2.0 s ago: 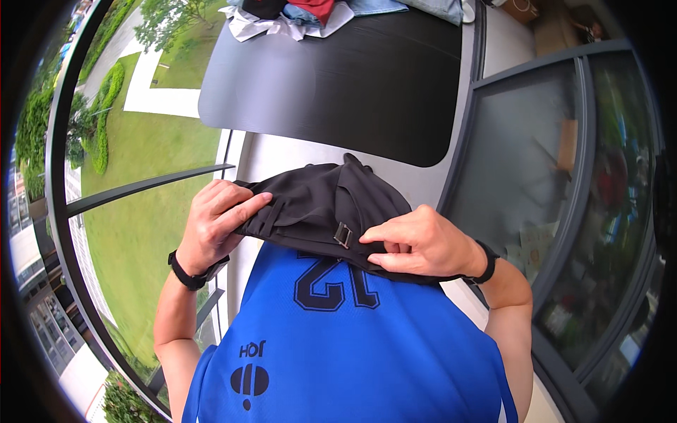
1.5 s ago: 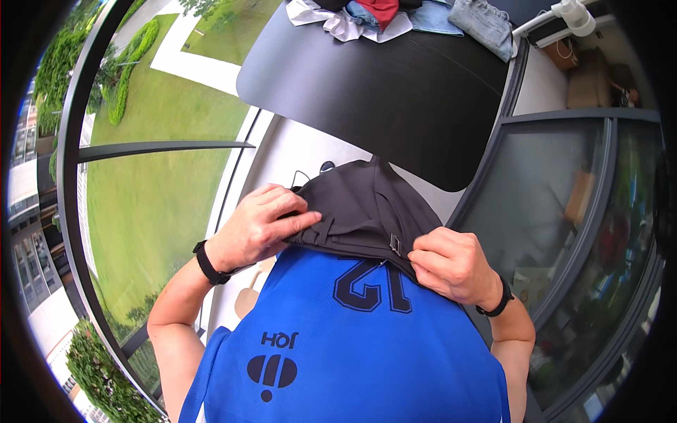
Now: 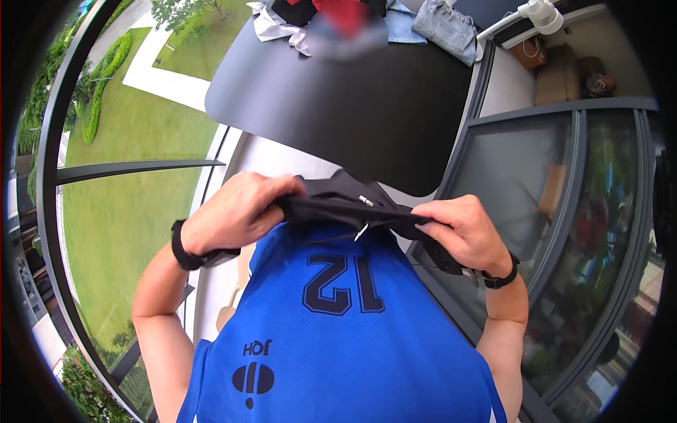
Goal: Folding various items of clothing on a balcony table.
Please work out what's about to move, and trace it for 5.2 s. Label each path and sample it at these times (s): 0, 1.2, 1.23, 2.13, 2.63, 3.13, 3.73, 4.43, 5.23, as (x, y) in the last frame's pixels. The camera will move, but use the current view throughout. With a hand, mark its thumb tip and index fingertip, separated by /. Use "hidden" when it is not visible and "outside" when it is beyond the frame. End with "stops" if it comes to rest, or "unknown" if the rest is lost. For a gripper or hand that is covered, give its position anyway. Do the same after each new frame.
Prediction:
black trousers: (349, 207) (397, 168) (396, 162) (544, 115) (338, 110) (328, 115) (349, 116) (358, 133) (360, 88)
left hand: (271, 214)/(293, 198) (337, 146)/(345, 129) (333, 140)/(336, 123) (531, 9)/outside (212, 97)/(204, 100) (195, 96)/(186, 82) (308, 109)/(322, 98) (326, 108)/(327, 106) (421, 132)/(432, 117)
right hand: (425, 226)/(416, 214) (467, 181)/(458, 160) (466, 174)/(461, 156) unknown

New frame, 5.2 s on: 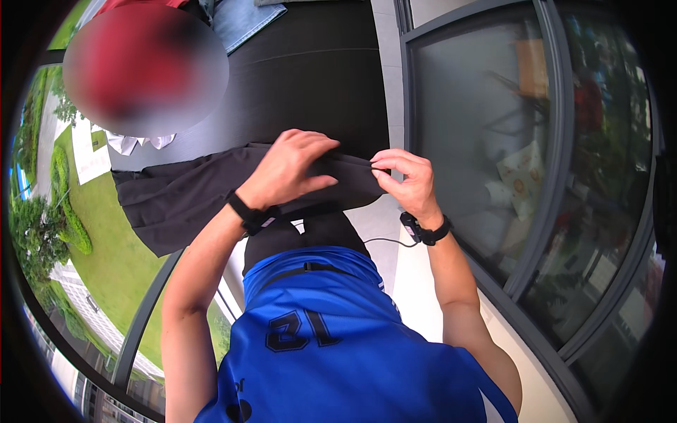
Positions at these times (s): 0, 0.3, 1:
left hand: (326, 176)/(332, 144) (352, 174)/(352, 167) (344, 167)/(342, 169)
right hand: (378, 170)/(378, 164) (366, 178)/(370, 171) (357, 168)/(357, 164)

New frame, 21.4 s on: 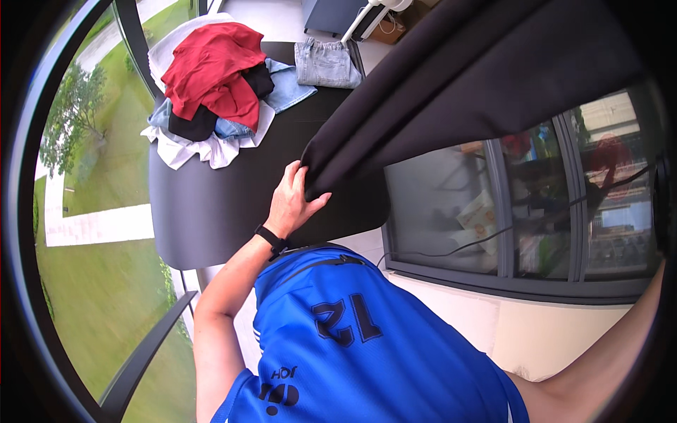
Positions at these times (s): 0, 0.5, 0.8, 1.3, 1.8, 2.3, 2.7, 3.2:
black trousers: (465, 90) (428, 61) (409, 82) (334, 170) (325, 218) (291, 204) (292, 197) (268, 228)
left hand: (324, 194)/(306, 167) (293, 177)/(288, 168) (226, 173)/(225, 164) (129, 190)/(130, 194) (125, 214)/(125, 199) (172, 175)/(172, 175) (167, 175)/(163, 173) (193, 227)/(174, 219)

